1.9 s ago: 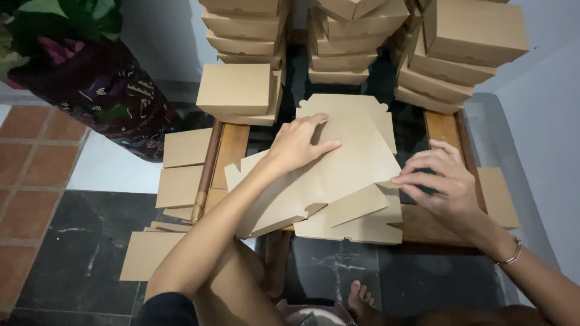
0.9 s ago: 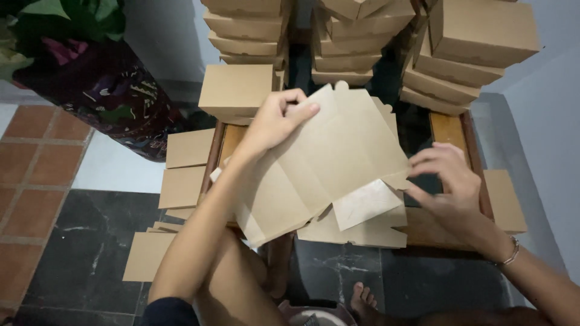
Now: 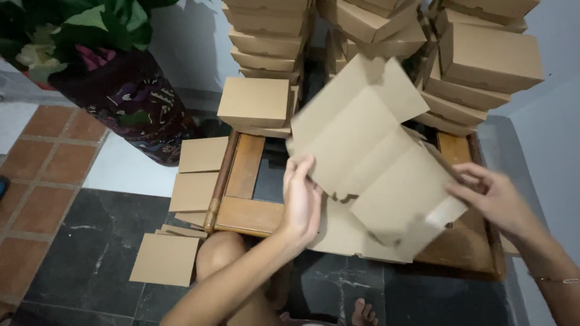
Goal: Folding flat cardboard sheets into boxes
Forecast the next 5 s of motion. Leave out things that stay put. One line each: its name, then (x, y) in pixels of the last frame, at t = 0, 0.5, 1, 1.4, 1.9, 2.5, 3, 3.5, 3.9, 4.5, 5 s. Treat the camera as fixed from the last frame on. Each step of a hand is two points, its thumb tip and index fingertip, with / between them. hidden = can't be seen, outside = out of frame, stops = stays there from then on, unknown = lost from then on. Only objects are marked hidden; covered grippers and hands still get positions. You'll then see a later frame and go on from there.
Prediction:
creased brown cardboard box blank: (376, 156) (394, 184) (398, 179) (397, 181) (395, 180) (395, 181) (399, 187) (400, 188) (398, 188) stops
left hand: (312, 158)/(307, 158) (328, 207)/(327, 187) (320, 206)/(322, 201) (320, 205)/(325, 201) (326, 211)/(321, 209) (323, 203)/(319, 204) (326, 202)/(329, 169) (324, 199)/(339, 165) (324, 198)/(335, 168) (323, 193)/(330, 174) (327, 190)/(333, 168)
right hand: (446, 190)/(442, 175) (476, 137)/(499, 106) (358, 212)/(355, 200) (337, 219)/(337, 203) (336, 209)/(334, 205) (331, 199)/(341, 201) (335, 204)/(346, 188) (339, 204)/(353, 191) (328, 203)/(344, 192) (318, 204)/(333, 193) (316, 202)/(343, 190)

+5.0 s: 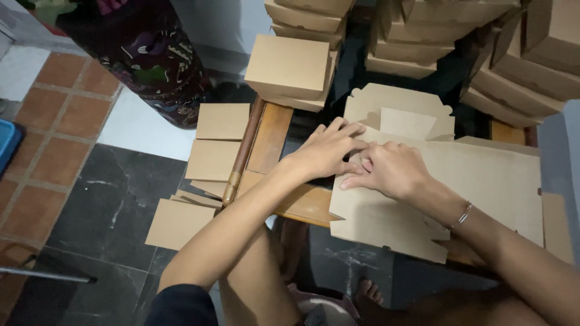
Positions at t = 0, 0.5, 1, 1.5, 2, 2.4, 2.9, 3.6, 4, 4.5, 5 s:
creased brown cardboard box blank: (439, 181) (441, 179) (442, 173) (442, 172) (432, 171) (426, 169) (423, 168) stops
left hand: (358, 174)/(366, 150) (358, 175)/(369, 149) (358, 174)/(367, 150) (383, 195)/(372, 173) (376, 179)/(366, 177) (374, 214)/(370, 189) (371, 199)/(366, 195) (364, 194)/(367, 193) (373, 182)/(378, 171) (372, 179)/(378, 164) (365, 176)/(370, 154)
right hand: (345, 187)/(376, 177) (365, 188)/(392, 178) (383, 190)/(409, 181) (410, 178)/(414, 187) (405, 214)/(409, 186) (394, 216)/(395, 198) (397, 203)/(395, 192) (387, 190)/(391, 193) (388, 180)/(398, 182) (394, 183)/(398, 164) (399, 190)/(405, 159)

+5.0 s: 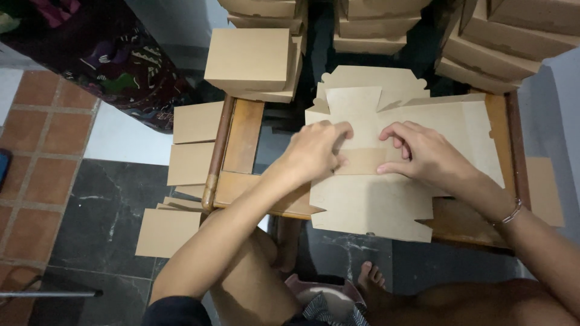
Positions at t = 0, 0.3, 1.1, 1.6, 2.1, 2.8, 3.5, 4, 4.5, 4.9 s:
right hand: (380, 174)/(383, 141) (382, 178)/(396, 156) (349, 174)/(361, 151) (338, 174)/(351, 151) (346, 177)/(377, 151) (384, 176)/(420, 162) (388, 199)/(374, 171) (353, 193)/(343, 177) (348, 189)/(345, 175) (378, 188)/(364, 171)

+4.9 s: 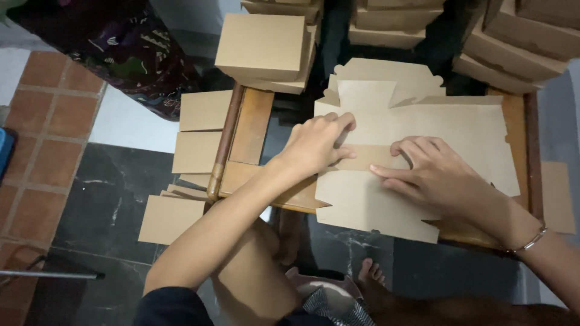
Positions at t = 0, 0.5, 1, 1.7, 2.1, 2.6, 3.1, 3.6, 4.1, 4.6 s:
creased brown cardboard box blank: (412, 143) (411, 144) (401, 147) (391, 152) (387, 152) stops
left hand: (354, 156)/(347, 131) (351, 155)/(344, 127) (362, 168)/(354, 166) (366, 200)/(366, 196) (368, 190)/(367, 189) (366, 199)/(369, 171) (370, 188)/(371, 165) (380, 184)/(372, 161) (376, 176)/(372, 162) (373, 176)/(371, 161)
right hand: (387, 186)/(373, 168) (408, 205)/(401, 159) (392, 195)/(395, 168) (393, 199)/(392, 182) (389, 203)/(387, 186) (383, 195)/(383, 186) (384, 182)/(388, 184) (386, 179)/(397, 159) (395, 184)/(410, 171) (392, 185)/(405, 167)

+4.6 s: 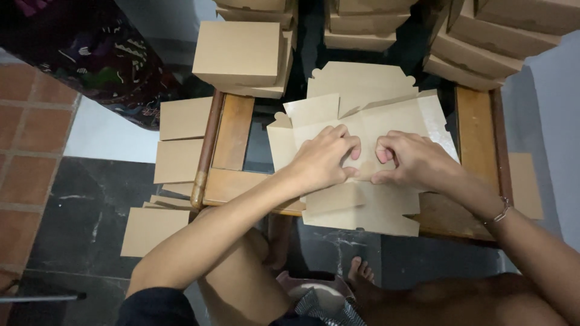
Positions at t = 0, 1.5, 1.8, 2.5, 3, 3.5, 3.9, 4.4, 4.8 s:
creased brown cardboard box blank: (364, 150) (362, 150) (362, 149) (362, 149) (366, 150) (367, 151) (348, 156) (316, 164) (313, 166)
left hand: (355, 175)/(352, 161) (354, 175)/(352, 162) (353, 169)/(351, 161) (360, 168)/(350, 159) (383, 185)/(354, 148) (381, 187)/(357, 147) (335, 179)/(334, 189) (357, 220)/(348, 181) (361, 211)/(353, 187)
right hand: (374, 183)/(386, 164) (360, 184)/(382, 164) (353, 184)/(374, 165) (382, 181)/(415, 169) (433, 162)/(444, 142) (436, 163)/(442, 146) (420, 183)/(414, 161) (388, 184)/(385, 162) (382, 190)/(370, 177)

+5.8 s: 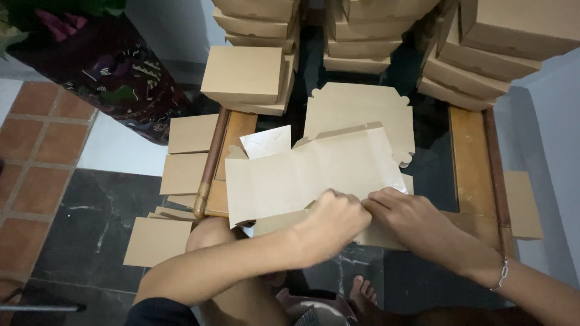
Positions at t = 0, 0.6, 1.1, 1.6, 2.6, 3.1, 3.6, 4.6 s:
left hand: (345, 221)/(346, 221) (349, 201)/(345, 204) (342, 200)/(344, 197) (336, 198)/(338, 196) (332, 193)/(356, 182) (333, 195)/(360, 183) (333, 195)/(357, 187) (331, 189)/(353, 169)
right hand: (378, 223)/(366, 208) (376, 200)/(373, 200) (370, 193)/(370, 194) (369, 191)/(369, 172) (376, 234)/(359, 193) (399, 212)/(380, 188) (375, 219)/(355, 196) (357, 217)/(333, 197)

